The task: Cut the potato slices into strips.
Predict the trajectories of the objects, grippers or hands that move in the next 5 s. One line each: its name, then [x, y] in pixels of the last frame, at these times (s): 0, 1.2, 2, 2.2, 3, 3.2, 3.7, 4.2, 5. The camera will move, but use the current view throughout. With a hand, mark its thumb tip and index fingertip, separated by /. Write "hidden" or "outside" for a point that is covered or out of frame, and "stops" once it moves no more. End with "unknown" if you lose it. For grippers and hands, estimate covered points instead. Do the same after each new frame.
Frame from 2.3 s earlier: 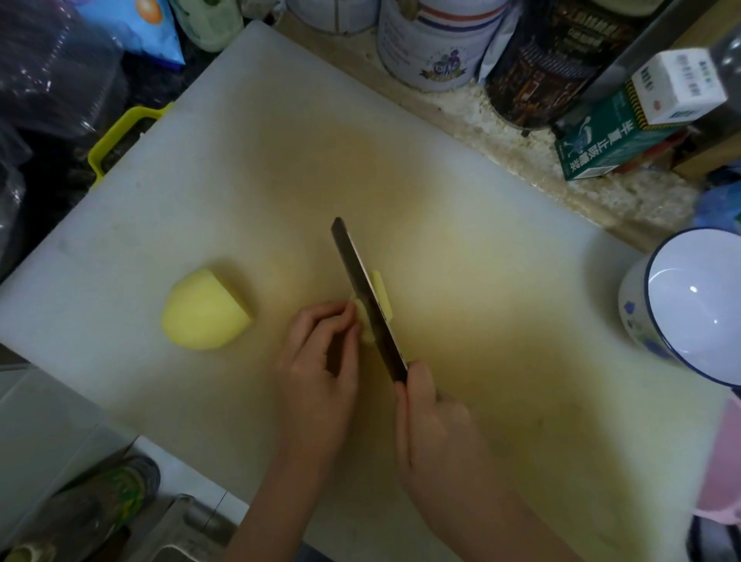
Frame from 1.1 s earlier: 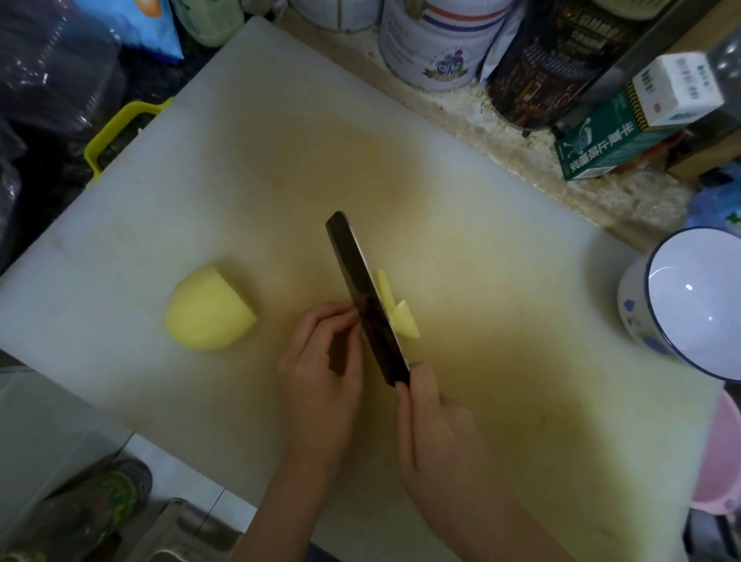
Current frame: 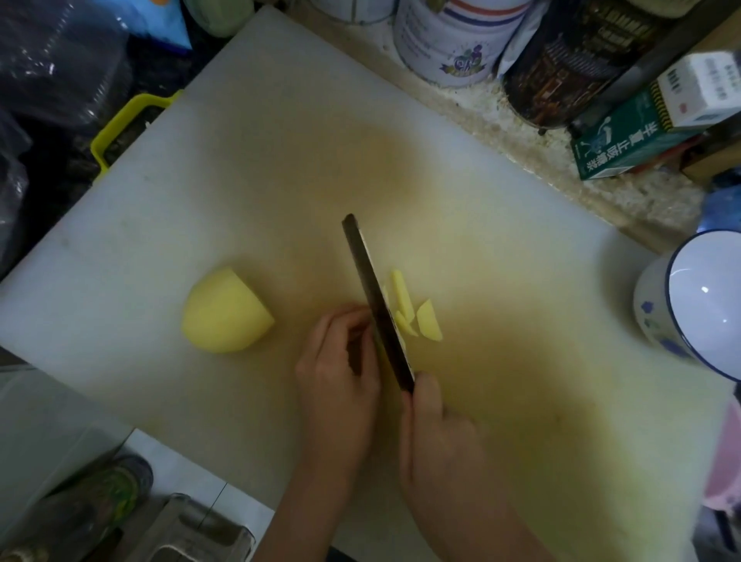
black kitchen knife: [384, 322] [403, 313] [389, 314] [416, 315] [438, 320] [426, 318] [422, 317] [415, 320] [445, 289]
cut potato pieces: [404, 315] [392, 321] [407, 303] [377, 317] [394, 314] [392, 319] [393, 318] [393, 320] [406, 310]
left hand: [364, 330]/[373, 312] [375, 315]/[376, 300] [368, 315]/[374, 304] [361, 317]/[350, 300] [378, 299]/[375, 305] [376, 299]/[369, 299] [381, 316]/[374, 310] [381, 319]/[375, 311] [365, 310]/[363, 292]
right hand: [393, 396]/[400, 395] [413, 384]/[414, 392] [404, 374]/[405, 397] [425, 394]/[424, 401] [450, 404]/[441, 415] [443, 401]/[441, 414] [439, 392]/[438, 396] [424, 390]/[427, 397] [466, 358]/[464, 376]

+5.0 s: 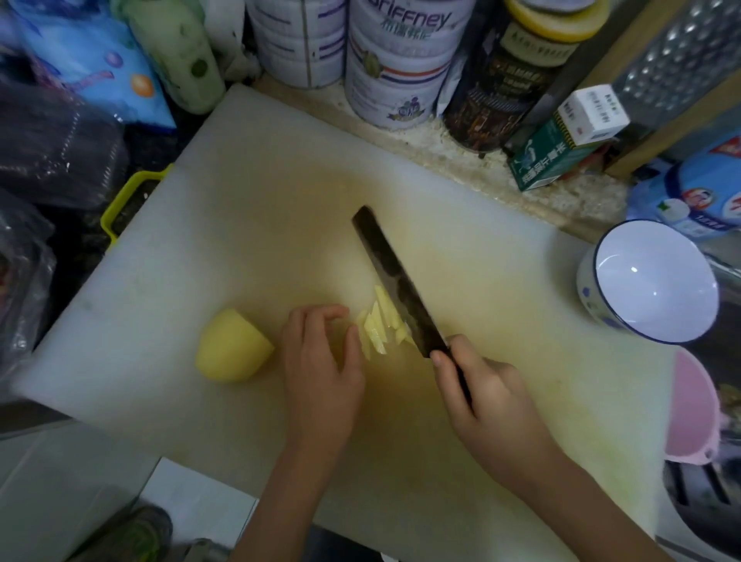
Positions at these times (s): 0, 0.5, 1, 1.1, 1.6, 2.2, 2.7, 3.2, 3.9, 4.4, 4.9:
black kitchen knife: [410, 301] [413, 361] [407, 361] [408, 361] [419, 361] [444, 359] [480, 341] [491, 326] [488, 336] [490, 337] [486, 343]
cut potato pieces: [384, 322] [419, 334] [415, 329] [412, 322] [439, 329] [385, 287] [384, 317] [383, 319] [389, 323] [394, 336] [392, 328]
left hand: [350, 327]/[346, 313] [417, 358]/[418, 312] [400, 324]/[407, 312] [394, 316]/[402, 304] [423, 333]/[425, 324] [379, 272]/[379, 275] [373, 314]/[400, 262] [364, 294]/[379, 285] [384, 312]/[391, 299] [412, 323]/[429, 316] [385, 307]/[414, 292]
right hand: [432, 354]/[436, 370] [439, 400]/[459, 372] [444, 387]/[459, 366] [447, 390]/[464, 368] [477, 387]/[485, 367] [503, 409]/[514, 411] [497, 413]/[522, 412] [510, 401]/[537, 394] [499, 411]/[528, 404] [501, 409]/[528, 405] [495, 410]/[518, 409]

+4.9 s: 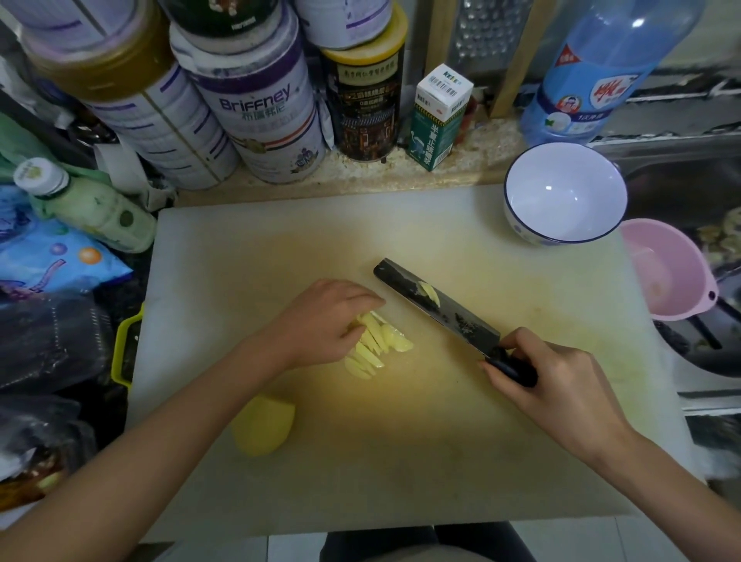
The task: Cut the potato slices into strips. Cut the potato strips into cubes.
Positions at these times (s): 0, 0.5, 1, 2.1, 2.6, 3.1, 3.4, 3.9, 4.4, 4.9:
black kitchen knife: [453, 315] [435, 319] [409, 343] [436, 335] [414, 351] [421, 351] [420, 344] [427, 336] [429, 346] [438, 351]
cut potato pieces: [375, 342] [360, 348] [360, 348] [360, 348] [367, 346] [369, 350] [373, 351] [374, 353] [376, 352] [386, 356]
left hand: [364, 327]/[383, 301] [343, 295]/[353, 288] [367, 320]/[377, 317] [351, 343]/[357, 292] [353, 371]/[377, 315] [358, 381]/[382, 319] [368, 370]/[378, 323] [354, 377]/[346, 312] [347, 363]/[345, 335] [378, 379]/[369, 356]
right hand: [484, 366]/[503, 354] [471, 372]/[491, 358] [450, 378]/[478, 372] [452, 396]/[475, 396] [422, 406]/[426, 417] [434, 405]/[439, 411] [433, 394]/[441, 401] [451, 389]/[455, 390] [460, 393]/[465, 394] [467, 392]/[480, 401]

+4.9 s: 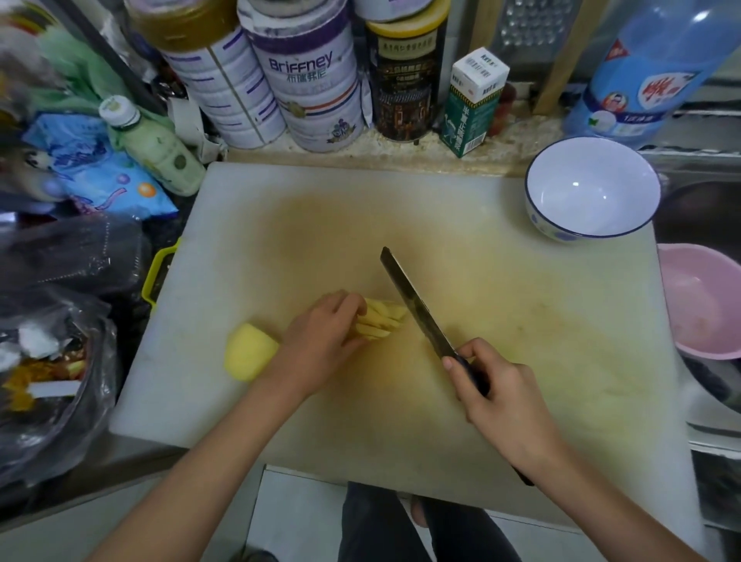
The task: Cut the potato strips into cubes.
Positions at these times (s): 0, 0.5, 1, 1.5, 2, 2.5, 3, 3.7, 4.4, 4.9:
black kitchen knife: [424, 316] [423, 317] [393, 313] [383, 310] [385, 303] [392, 321] [389, 321] [385, 289] [372, 292] [378, 291]
left hand: [366, 339]/[361, 315] [369, 335]/[378, 288] [370, 342]/[378, 298] [370, 340]/[367, 306] [369, 335]/[362, 302] [372, 332]/[369, 300] [375, 329]/[370, 303] [370, 328]/[365, 298] [369, 329]/[366, 309] [364, 331]/[363, 310]
right hand: [444, 361]/[456, 373] [441, 369]/[448, 382] [406, 358]/[419, 372] [392, 349]/[405, 364] [401, 337]/[412, 352] [408, 369]/[412, 379] [398, 356]/[404, 369] [398, 336]/[398, 348] [379, 330]/[388, 343] [393, 335]/[399, 352]

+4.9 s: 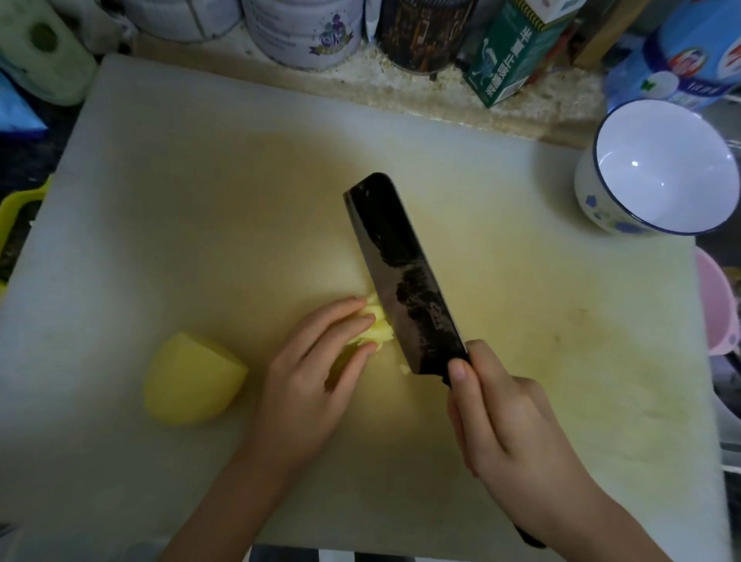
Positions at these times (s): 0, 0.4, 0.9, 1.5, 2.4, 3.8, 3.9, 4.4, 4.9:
black kitchen knife: [415, 295] [403, 310] [397, 251] [398, 314] [374, 261] [381, 306] [376, 313] [336, 287] [356, 328]
cut potato pieces: [375, 326] [374, 333] [372, 326] [368, 336] [369, 337] [360, 340] [361, 341] [373, 316] [353, 339]
left hand: [368, 342]/[367, 312] [367, 342]/[367, 315] [367, 342]/[365, 310] [362, 343]/[360, 321] [361, 345]/[358, 318] [345, 358]/[341, 335] [344, 355]/[341, 337] [344, 354]/[343, 347] [325, 365]/[320, 347]
right hand: [448, 372]/[446, 391] [427, 385]/[430, 397] [426, 304]/[427, 337] [427, 398]/[426, 406] [405, 308]/[414, 335] [426, 375]/[434, 391] [423, 381]/[428, 393] [368, 342]/[383, 352] [405, 400]/[411, 409]

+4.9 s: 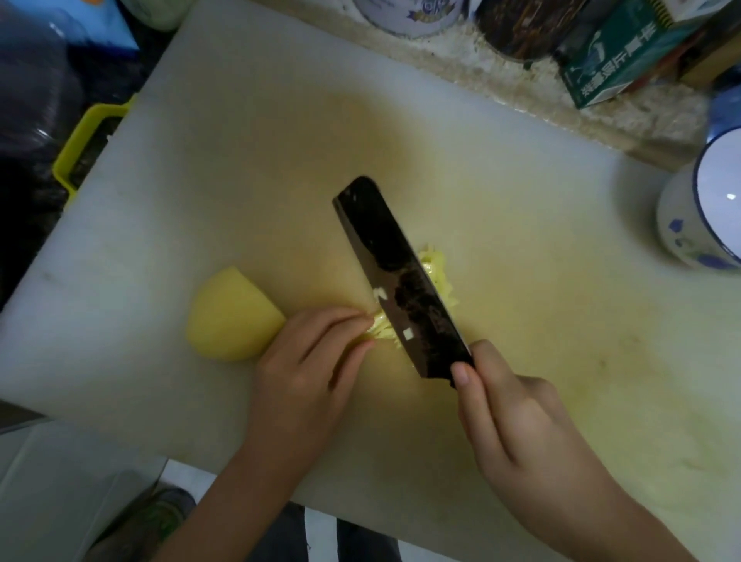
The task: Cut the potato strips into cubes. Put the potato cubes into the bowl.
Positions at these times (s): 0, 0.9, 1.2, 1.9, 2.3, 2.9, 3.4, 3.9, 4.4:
black kitchen knife: [411, 299] [394, 305] [383, 311] [489, 288] [526, 320] [495, 342] [480, 333] [499, 313] [642, 270]
cut potato pieces: [394, 315] [425, 293] [417, 299] [417, 299] [417, 299] [452, 298] [445, 303] [459, 291] [583, 244]
left hand: [361, 334]/[358, 316] [350, 334]/[348, 327] [349, 329]/[347, 334] [361, 346]/[361, 300] [375, 278]/[385, 251] [451, 280]/[440, 245] [465, 276]/[453, 247] [488, 267]/[479, 245] [623, 201]/[621, 176]
right hand: [451, 381]/[450, 394] [425, 382]/[432, 404] [414, 386]/[421, 398] [518, 346]/[508, 389] [548, 370]/[537, 411] [502, 394]/[479, 419] [476, 372]/[453, 399] [493, 361]/[472, 395] [624, 325]/[590, 373]

